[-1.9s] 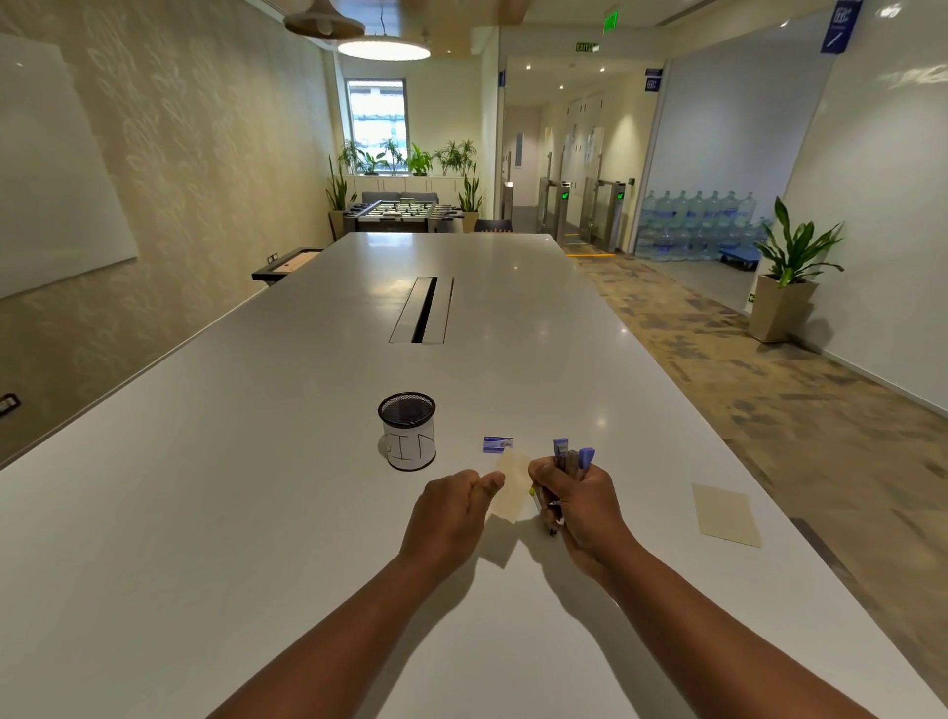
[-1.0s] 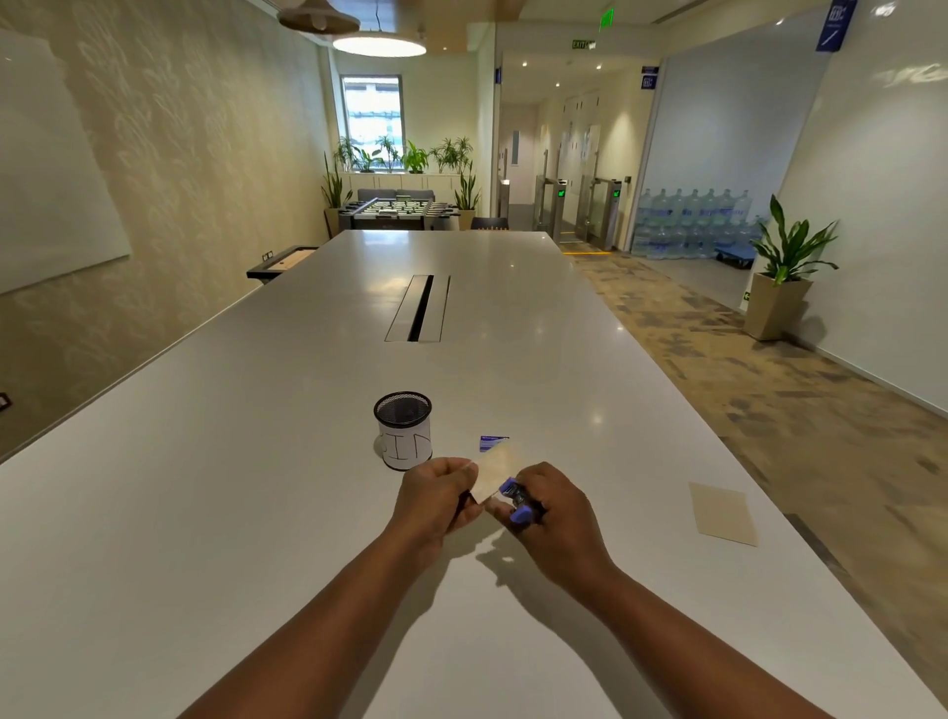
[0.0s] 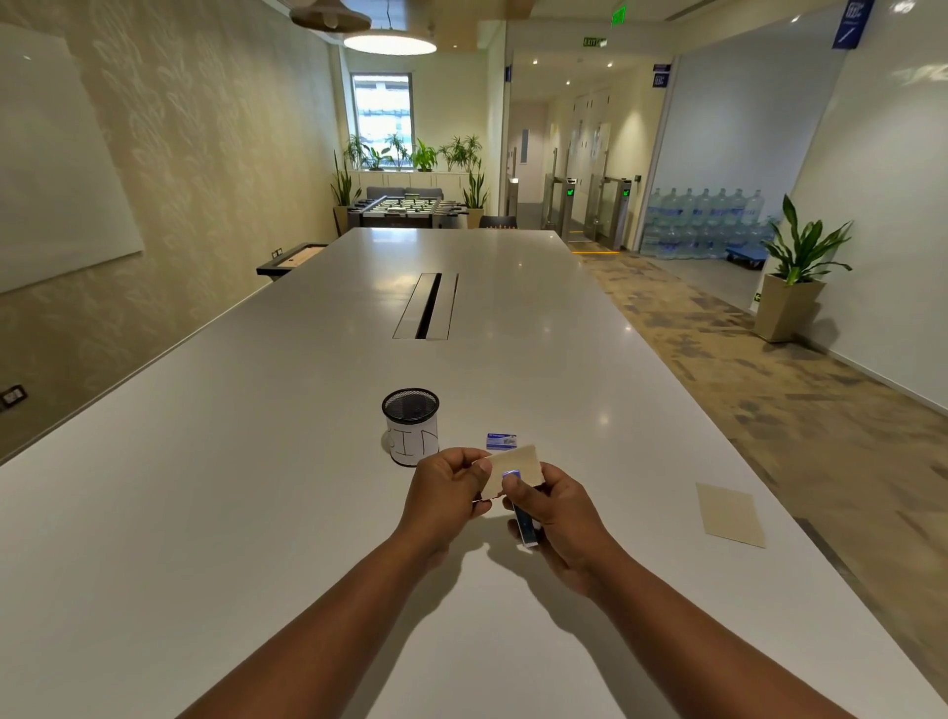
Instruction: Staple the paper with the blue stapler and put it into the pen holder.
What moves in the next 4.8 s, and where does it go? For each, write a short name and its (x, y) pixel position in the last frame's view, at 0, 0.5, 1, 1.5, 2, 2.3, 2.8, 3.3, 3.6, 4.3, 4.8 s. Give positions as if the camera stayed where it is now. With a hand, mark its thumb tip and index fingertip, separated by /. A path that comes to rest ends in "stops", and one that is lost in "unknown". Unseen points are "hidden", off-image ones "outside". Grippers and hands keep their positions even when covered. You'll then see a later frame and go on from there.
small beige paper: (514, 467) (514, 469) (513, 471) (521, 468) (512, 463) (514, 464) (479, 460) (467, 474) (470, 479) (484, 472) (502, 461)
blue stapler: (523, 514) (522, 517) (522, 518) (521, 516) (525, 516) (524, 513) (505, 509) (537, 479) (595, 476) (596, 482) (608, 481)
left hand: (484, 460)/(492, 460) (487, 461)/(495, 459) (486, 462)/(494, 464) (502, 460)/(501, 459) (512, 467)/(518, 463) (501, 459)/(516, 466) (472, 457)/(473, 450) (467, 478)/(460, 467) (472, 485)/(465, 472) (484, 475)/(479, 462) (483, 455)/(494, 439)
right hand: (503, 479)/(499, 471) (500, 475)/(499, 467) (503, 474)/(499, 470) (502, 472)/(499, 466) (505, 470)/(502, 468) (500, 465)/(495, 468) (490, 509)/(497, 499) (529, 481)/(549, 481) (584, 480)/(605, 484) (584, 481)/(608, 483) (519, 478)/(508, 454)

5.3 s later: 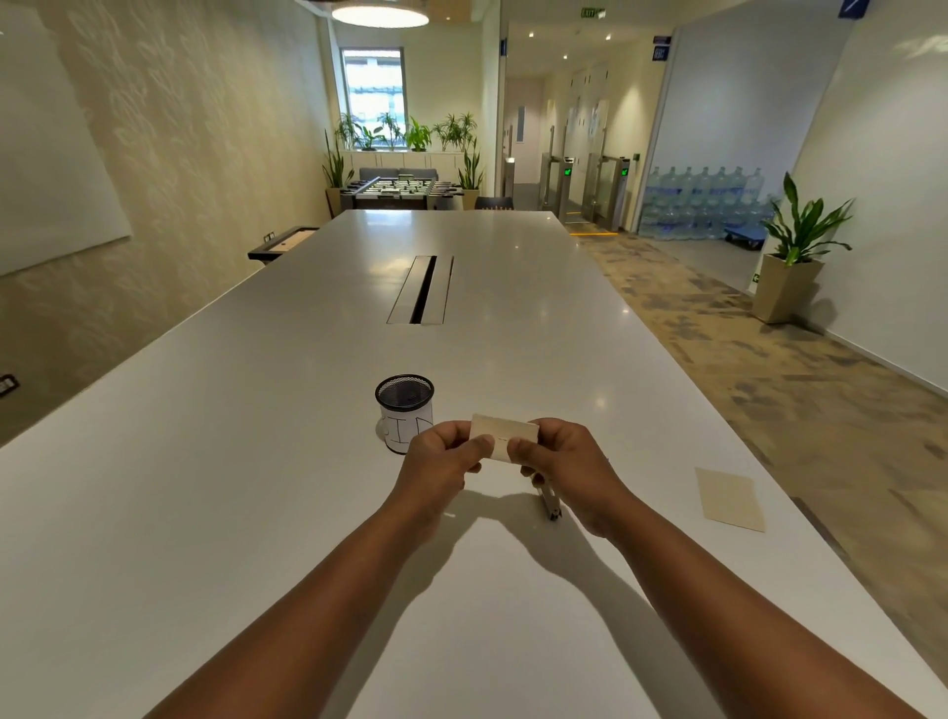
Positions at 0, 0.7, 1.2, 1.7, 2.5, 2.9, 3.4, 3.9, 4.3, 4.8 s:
small beige paper: (504, 437) (500, 441) (504, 442) (504, 447) (501, 459) (507, 463) (504, 455) (494, 449) (483, 455) (482, 428)
left hand: (485, 436)/(491, 437) (477, 440)/(483, 426) (485, 433)/(490, 438) (485, 437)/(489, 439) (493, 448)/(488, 450) (499, 461)/(492, 453) (489, 457)/(488, 444) (478, 468)/(457, 427) (458, 475)/(454, 451) (424, 475)/(422, 491)
right hand: (515, 441)/(505, 437) (524, 438)/(517, 436) (526, 432)/(513, 435) (525, 436)/(512, 439) (516, 447)/(511, 460) (521, 450)/(513, 460) (525, 449)/(515, 448) (523, 459)/(520, 453) (512, 461)/(516, 447) (513, 428)/(499, 424)

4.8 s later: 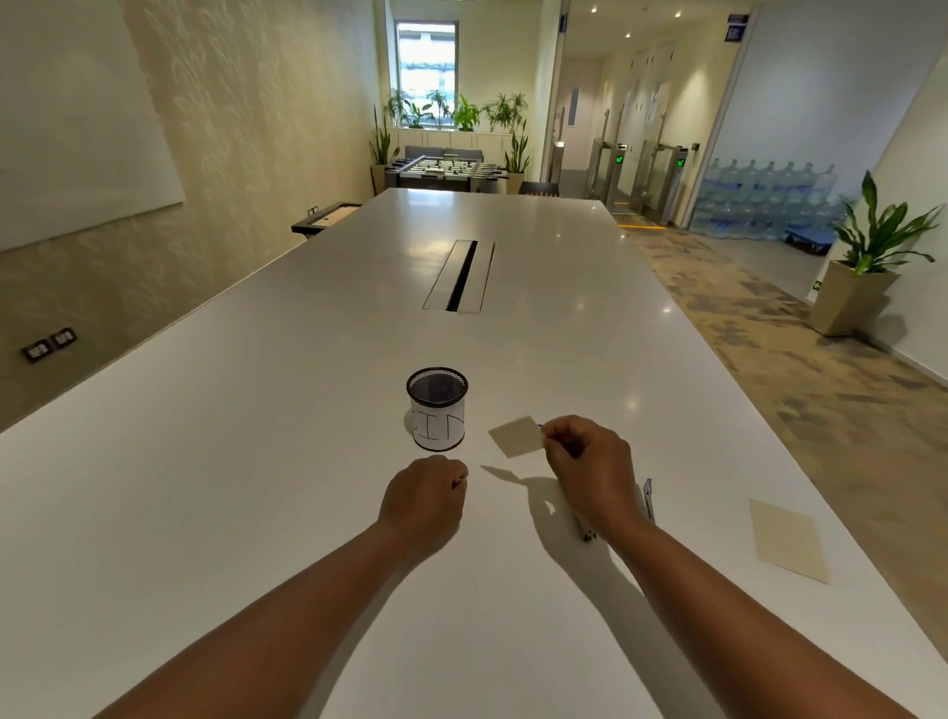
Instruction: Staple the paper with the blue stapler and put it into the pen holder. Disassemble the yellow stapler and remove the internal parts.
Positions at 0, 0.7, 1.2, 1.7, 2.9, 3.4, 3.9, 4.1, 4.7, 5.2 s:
small beige paper: (517, 436) (436, 385) hidden hidden hidden hidden hidden hidden hidden hidden
yellow stapler: (584, 529) (584, 529) (584, 529) (584, 529) (575, 495) (566, 485) (563, 496) stops
left hand: (451, 478)/(447, 495) (446, 476)/(433, 492) (447, 476)/(435, 493) (477, 489)/(480, 503) (539, 493)/(537, 456) (549, 480)/(559, 484) (534, 481)/(528, 514) (534, 491)/(526, 517) (535, 470)/(536, 501) (522, 468)/(535, 480)
right hand: (551, 439)/(536, 434) (458, 380)/(445, 385) (513, 418)/(494, 405) (580, 485)/(598, 450) (574, 510)/(579, 476) (561, 501)/(552, 495) (555, 486)/(557, 511) (557, 491)/(563, 516) (573, 489)/(577, 508) (569, 498)/(572, 510)

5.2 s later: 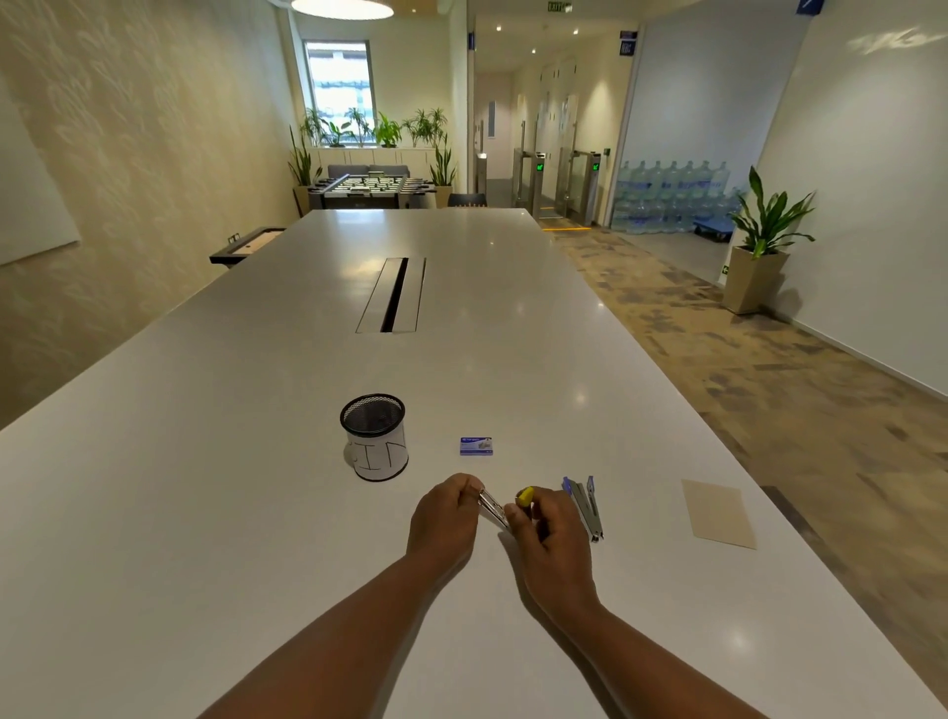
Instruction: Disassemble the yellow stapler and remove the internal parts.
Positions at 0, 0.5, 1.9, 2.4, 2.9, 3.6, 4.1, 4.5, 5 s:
yellow stapler: (507, 508) (510, 526) (496, 547) stops
left hand: (469, 484)/(483, 494) (471, 484)/(467, 476) (474, 510)/(458, 445) (475, 510)/(457, 443) (480, 504)/(462, 447) (476, 501)/(496, 501) (476, 499)/(498, 498) stops
right hand: (514, 509)/(519, 520) (518, 532)/(529, 532) (483, 547)/(481, 479) (485, 546)/(477, 486) (485, 547)/(475, 486) (484, 544)/(484, 502) stops

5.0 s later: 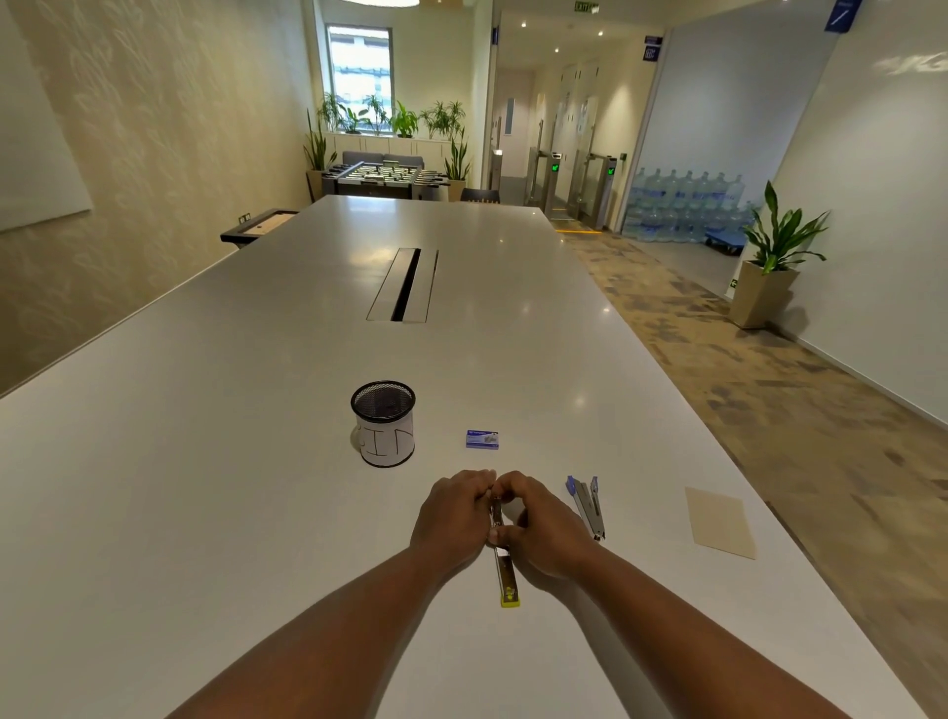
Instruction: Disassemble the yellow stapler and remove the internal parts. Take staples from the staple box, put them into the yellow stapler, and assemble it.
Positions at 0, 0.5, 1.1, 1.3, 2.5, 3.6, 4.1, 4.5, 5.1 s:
left hand: (485, 487)/(502, 493) (488, 488)/(495, 489) (488, 489)/(493, 473) (490, 488)/(495, 470) (485, 441)/(484, 430) stops
right hand: (488, 533)/(492, 500) (498, 496)/(495, 506) (515, 531)/(502, 526) (517, 520)/(500, 510) (505, 448)/(505, 425) (525, 439)/(514, 437) (507, 437)/(512, 444) (505, 455)/(506, 464) (521, 443)/(514, 446)

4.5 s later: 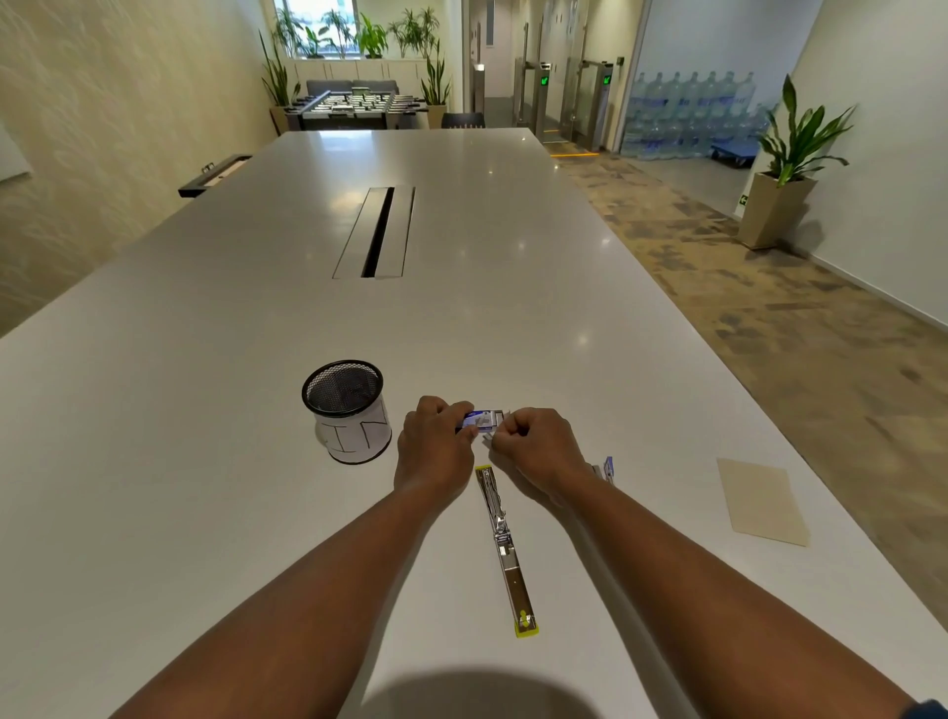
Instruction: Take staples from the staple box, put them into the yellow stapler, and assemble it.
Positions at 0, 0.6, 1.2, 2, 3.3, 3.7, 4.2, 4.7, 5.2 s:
short silver strip of staples: (487, 440) (489, 450) (489, 450) (489, 450) (481, 457) (474, 488) (475, 493) (478, 491) hidden
left hand: (468, 422)/(467, 405) (468, 423)/(468, 406) (469, 422)/(468, 404) (470, 422)/(469, 405) (479, 456)/(486, 446) (469, 480)/(478, 486) (478, 488)/(487, 503) (482, 490)/(490, 506) (487, 490)/(490, 501)
right hand: (500, 439)/(502, 451) (518, 421)/(510, 425) (508, 429)/(505, 429) (502, 432)/(493, 438) (489, 462)/(488, 469) (513, 497)/(496, 499) (502, 535)/(498, 532) stops

